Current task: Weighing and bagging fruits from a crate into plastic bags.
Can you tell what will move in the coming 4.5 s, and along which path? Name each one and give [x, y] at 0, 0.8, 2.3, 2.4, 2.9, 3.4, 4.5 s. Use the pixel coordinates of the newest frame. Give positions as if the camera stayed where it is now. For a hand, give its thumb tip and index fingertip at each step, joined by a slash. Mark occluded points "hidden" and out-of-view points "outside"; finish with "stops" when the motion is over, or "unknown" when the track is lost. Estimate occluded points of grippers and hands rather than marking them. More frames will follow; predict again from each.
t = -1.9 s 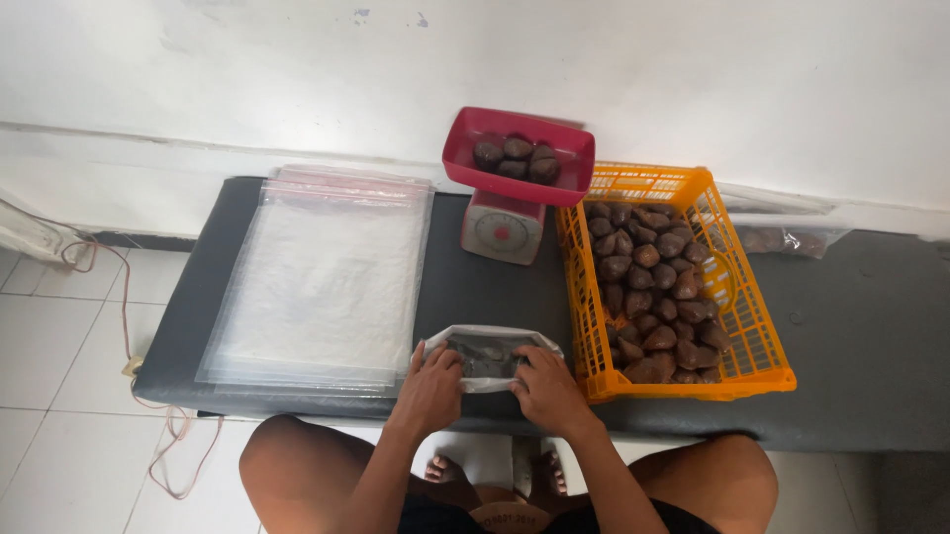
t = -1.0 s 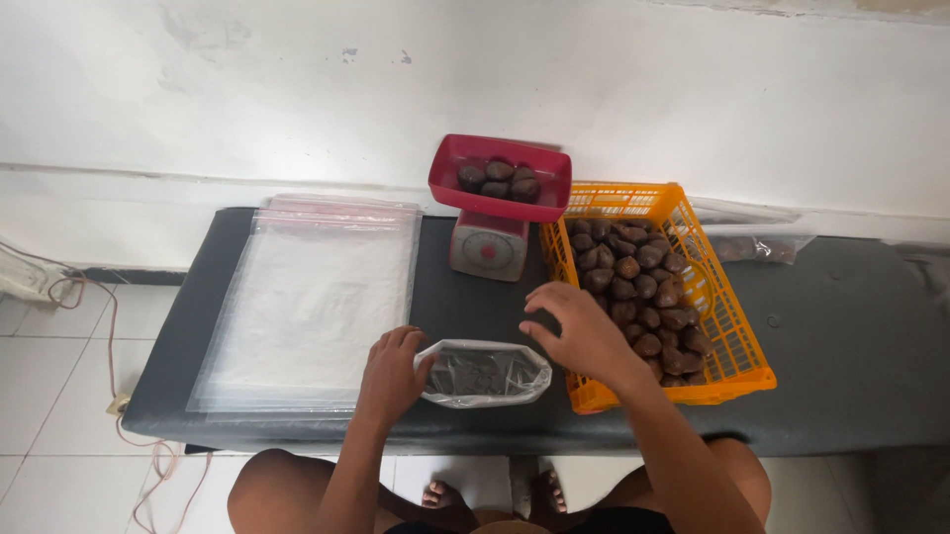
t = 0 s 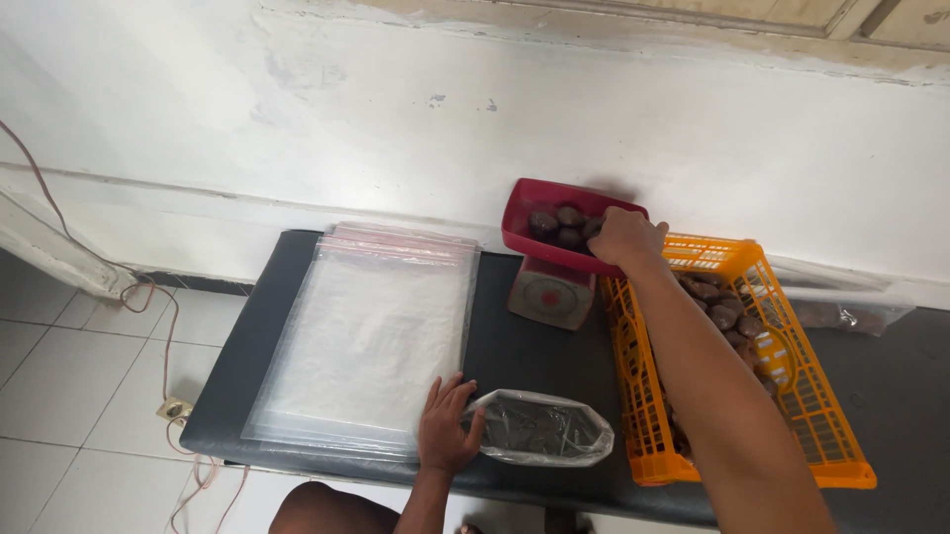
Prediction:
brown salak fruit: [594, 234] [550, 436] [555, 429] stops
brown salak fruit: [567, 237] [567, 237] [567, 236] [581, 228] [524, 433] [530, 426] [530, 426]
left hand: [481, 407]/[477, 388] [483, 412]/[480, 388] [479, 411]/[478, 387] [479, 411]/[478, 387] [481, 410]/[481, 391] [477, 407]/[481, 401] [510, 360]/[502, 341]
right hand: [600, 244]/[603, 237] [569, 457]/[544, 431] [566, 240]/[575, 232] [579, 237]/[582, 220] [537, 447]/[521, 422] [579, 394]/[583, 377] [591, 387]/[595, 386]

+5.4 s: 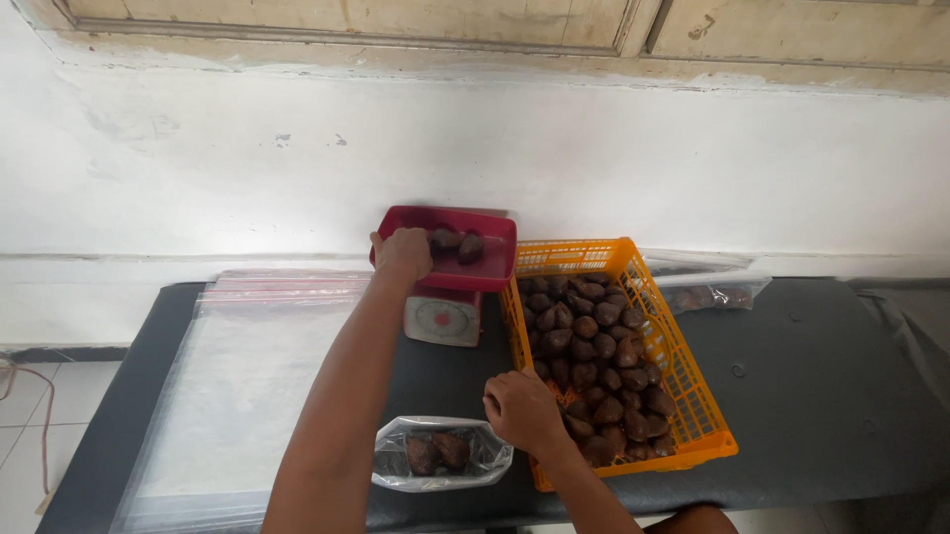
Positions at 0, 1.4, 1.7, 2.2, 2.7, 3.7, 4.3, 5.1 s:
brown salak fruit: hidden [415, 457] [431, 454] [447, 457] stops
brown salak fruit: [471, 248] [471, 248] [471, 248] [471, 248] [471, 248] [471, 248] [471, 248] [439, 322]
left hand: [414, 258]/[425, 258] [421, 473]/[417, 456] [432, 475]/[435, 453] [441, 470]/[441, 451] [416, 454]/[408, 468] [412, 494]/[425, 494] [453, 306]/[453, 301] [470, 258]/[473, 253]
right hand: [485, 397]/[492, 403] [488, 403]/[492, 407] [478, 422]/[488, 409] [479, 445]/[479, 446] [477, 435]/[479, 436] [492, 427]/[485, 427] [477, 407]/[466, 409] [478, 406]/[472, 413]

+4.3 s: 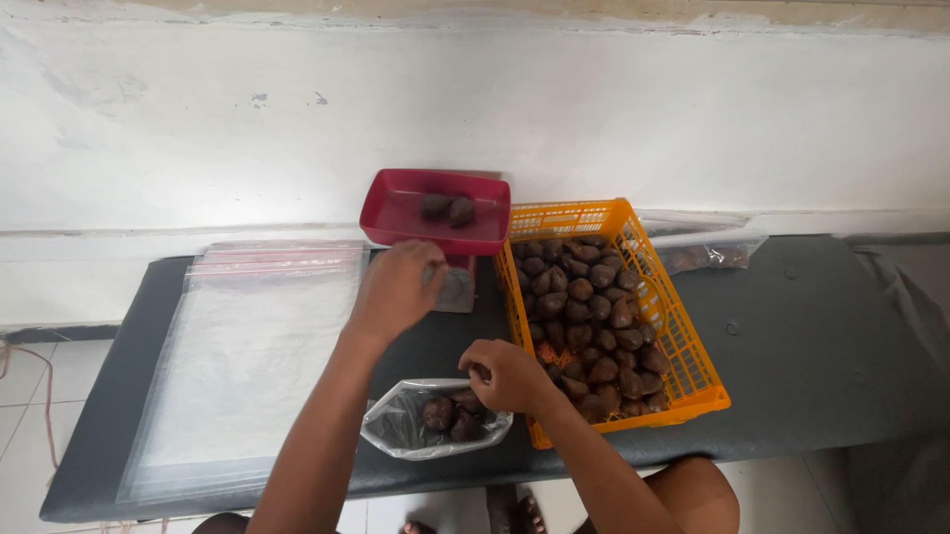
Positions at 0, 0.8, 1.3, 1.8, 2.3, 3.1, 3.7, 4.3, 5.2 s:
brown salak fruit: [462, 211] [432, 286] [408, 344] [413, 423] [405, 427] stops
brown salak fruit: [435, 206] [435, 206] [435, 206] [435, 206] [435, 206] [442, 196] [448, 188] [434, 426] [426, 429]
left hand: [444, 268]/[444, 263] [461, 221]/[464, 216] [413, 349]/[409, 330] [420, 428]/[421, 410] [370, 420]/[403, 391] [443, 199]/[438, 178] [451, 197]/[449, 175] [423, 443]/[437, 414] [371, 423]/[364, 412]
right hand: [472, 368]/[461, 371] [473, 367]/[468, 374] [478, 361]/[471, 365] [476, 366]/[469, 368] [475, 376]/[470, 378] [470, 368]/[473, 375] [473, 364]/[476, 372] [475, 361]/[470, 364] [478, 394]/[487, 385]

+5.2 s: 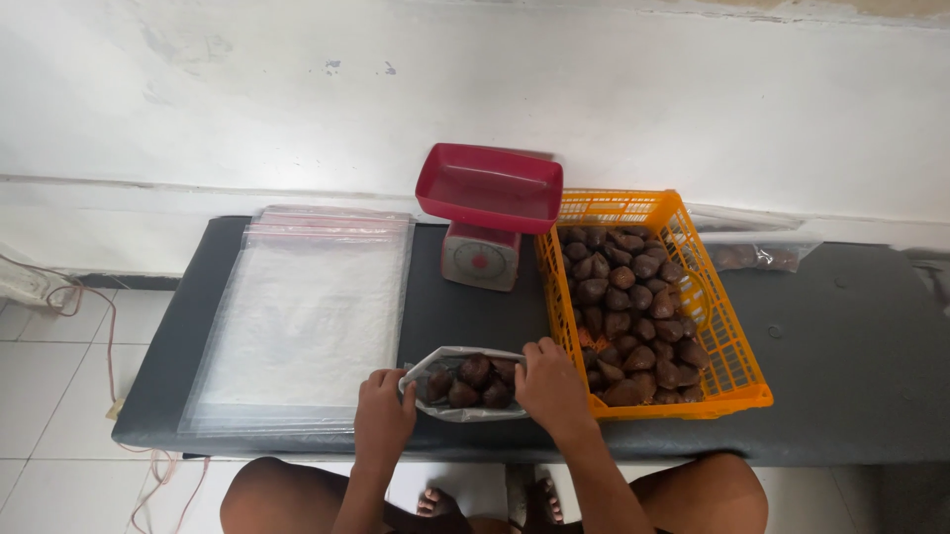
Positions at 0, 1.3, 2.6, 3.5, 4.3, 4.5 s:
clear plastic zip bag: [468, 384] [470, 398] [439, 384] [447, 392] [455, 379] [452, 386]
left hand: [412, 384]/[406, 372] [417, 411]/[420, 415] [344, 400]/[353, 386] [374, 405]/[373, 396] [367, 380]/[373, 381] [372, 383]/[372, 384]
right hand: [517, 365]/[526, 358] [526, 388]/[525, 381] [530, 365]/[524, 361] [519, 364]/[515, 367] [548, 359]/[535, 357] [541, 364]/[526, 365]

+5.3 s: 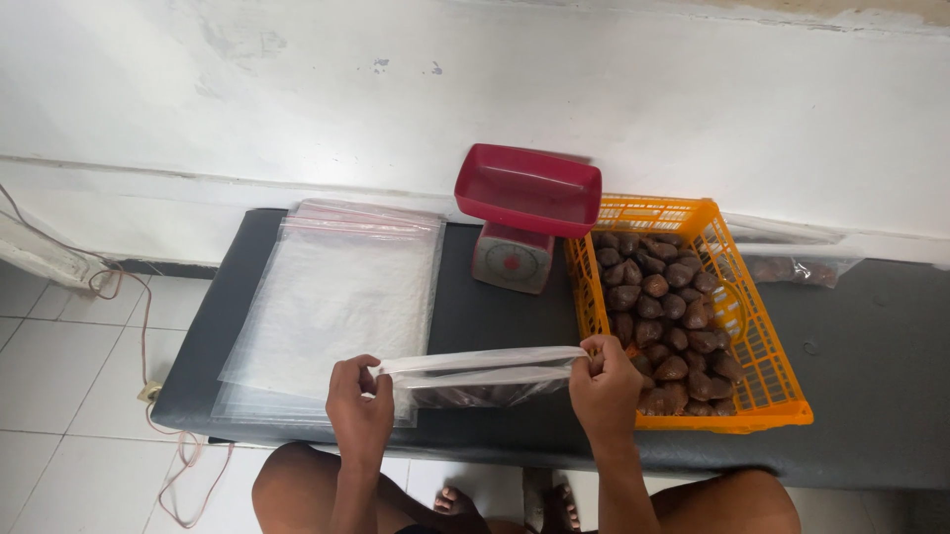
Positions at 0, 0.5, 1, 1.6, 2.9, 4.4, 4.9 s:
clear plastic zip bag: [481, 380] [483, 381] [490, 380] [493, 381] [501, 382] [505, 368] [509, 371]
left hand: [378, 377]/[379, 367] [401, 390]/[397, 382] [408, 395]/[410, 390] [404, 378]/[396, 375] [404, 386]/[411, 368] [396, 365]/[403, 356] [420, 356]/[411, 352]
right hand: [587, 357]/[581, 351] [565, 370]/[563, 368] [575, 368]/[572, 367] [587, 367]/[589, 366] [602, 366]/[592, 354] [629, 349]/[621, 343] [612, 355]/[611, 345]

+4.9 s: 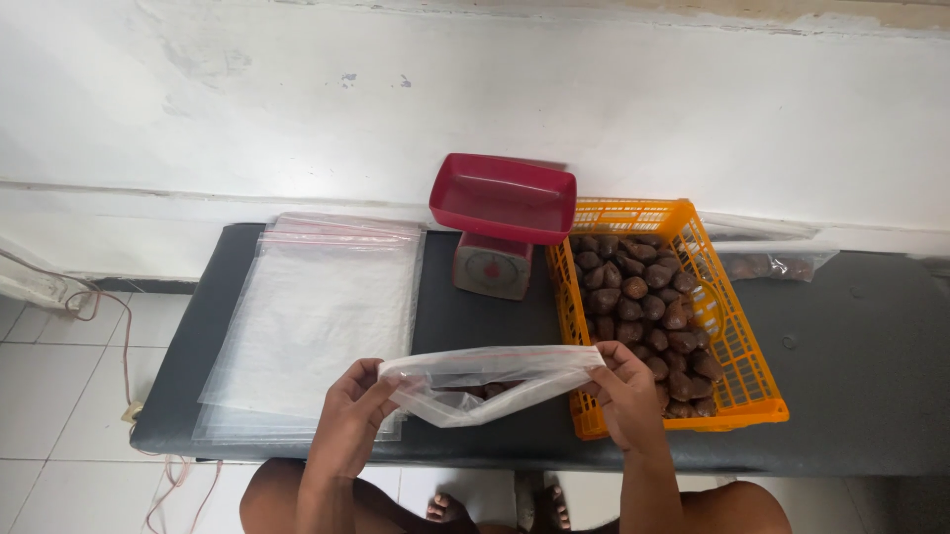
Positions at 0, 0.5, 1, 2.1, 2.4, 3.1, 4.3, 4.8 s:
clear plastic zip bag: [487, 384] [489, 380] [489, 347] [495, 331] [502, 328] [498, 342] [511, 331] [457, 325]
left hand: [395, 373]/[387, 370] [414, 366]/[406, 361] [379, 339]/[385, 327] [373, 329]/[370, 314] [401, 330]/[401, 323] [416, 331]/[416, 321] [404, 322]/[395, 334] [269, 312]/[272, 319]
right hand: [589, 363]/[588, 352] [573, 349]/[577, 347] [610, 317]/[603, 302] [641, 295]/[639, 283] [614, 298]/[607, 293] [613, 311]/[604, 307] [626, 299]/[633, 297] [640, 238]/[628, 224]

